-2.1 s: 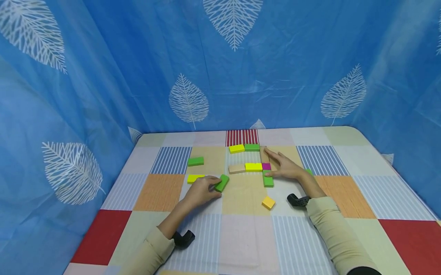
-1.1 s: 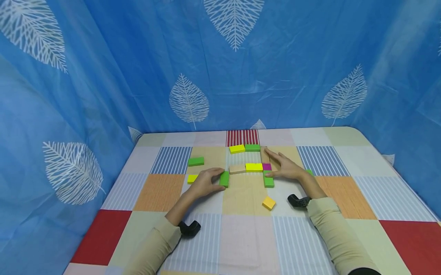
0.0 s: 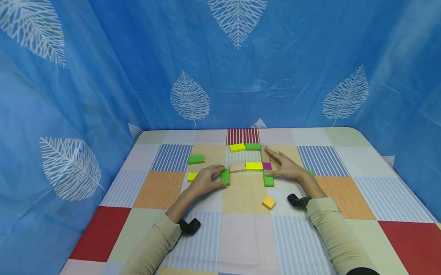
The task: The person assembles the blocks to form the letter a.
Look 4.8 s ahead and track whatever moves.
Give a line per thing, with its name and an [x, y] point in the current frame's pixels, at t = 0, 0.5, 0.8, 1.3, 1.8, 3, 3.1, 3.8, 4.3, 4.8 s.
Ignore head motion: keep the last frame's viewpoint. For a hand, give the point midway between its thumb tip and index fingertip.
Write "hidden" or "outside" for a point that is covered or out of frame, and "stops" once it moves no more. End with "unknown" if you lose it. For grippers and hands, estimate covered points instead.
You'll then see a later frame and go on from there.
green rectangular block: [196, 159] [196, 159] [197, 160] [198, 161] [221, 171] [245, 198] stops
yellow rectangular block: [192, 176] [192, 176] [192, 176] [192, 176] [192, 176] [192, 176] [192, 176] [197, 176] [200, 173] [243, 175]
left hand: [227, 176] [203, 158] [197, 157] [197, 160] [218, 171] [238, 188] [226, 179] [195, 175] [199, 174] [242, 175]

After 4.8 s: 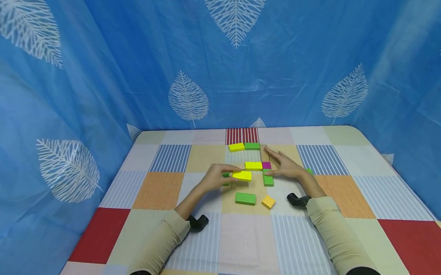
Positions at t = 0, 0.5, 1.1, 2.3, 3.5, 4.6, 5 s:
yellow rectangular block: [242, 176] [248, 181] [248, 181] [246, 181] [235, 188] stops
left hand: [241, 175] [248, 181] [235, 165] [225, 172] stops

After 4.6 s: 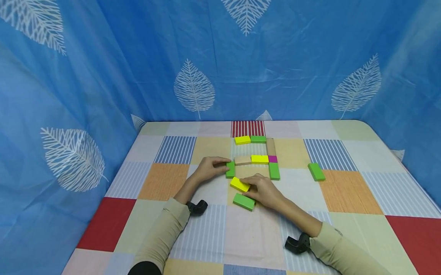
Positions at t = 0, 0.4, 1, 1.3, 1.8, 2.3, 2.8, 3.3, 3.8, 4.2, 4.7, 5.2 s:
green rectangular block: [244, 202] [244, 202] [244, 202] [244, 202] [245, 203] [249, 201] [263, 188] stops
right hand: [242, 188] [242, 188] [242, 188] [243, 188] [249, 202] [254, 201] [267, 187] [265, 188] [268, 189] [267, 188] [267, 189] [274, 189]

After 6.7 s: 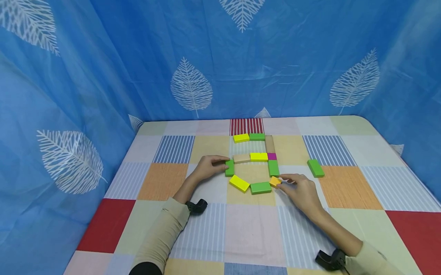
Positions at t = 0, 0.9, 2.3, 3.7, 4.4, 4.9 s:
right hand: [280, 182] [264, 189] [279, 185] [291, 172] [248, 186] [247, 188]

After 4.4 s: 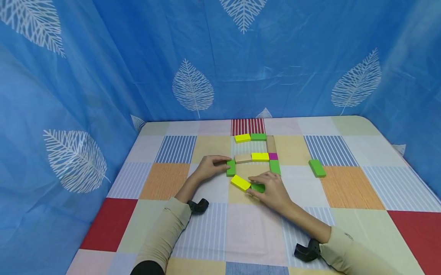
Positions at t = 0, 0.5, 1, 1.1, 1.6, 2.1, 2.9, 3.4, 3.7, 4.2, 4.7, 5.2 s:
green rectangular block: [317, 168] [317, 168] [317, 168] [317, 168] [317, 168] [316, 167] [316, 166] [298, 175] [294, 181] [293, 182] [291, 181] [290, 179]
right hand: [250, 186] [248, 188] [248, 188] [247, 188] [253, 184] [293, 166] [316, 167] [298, 177] [294, 183] stops

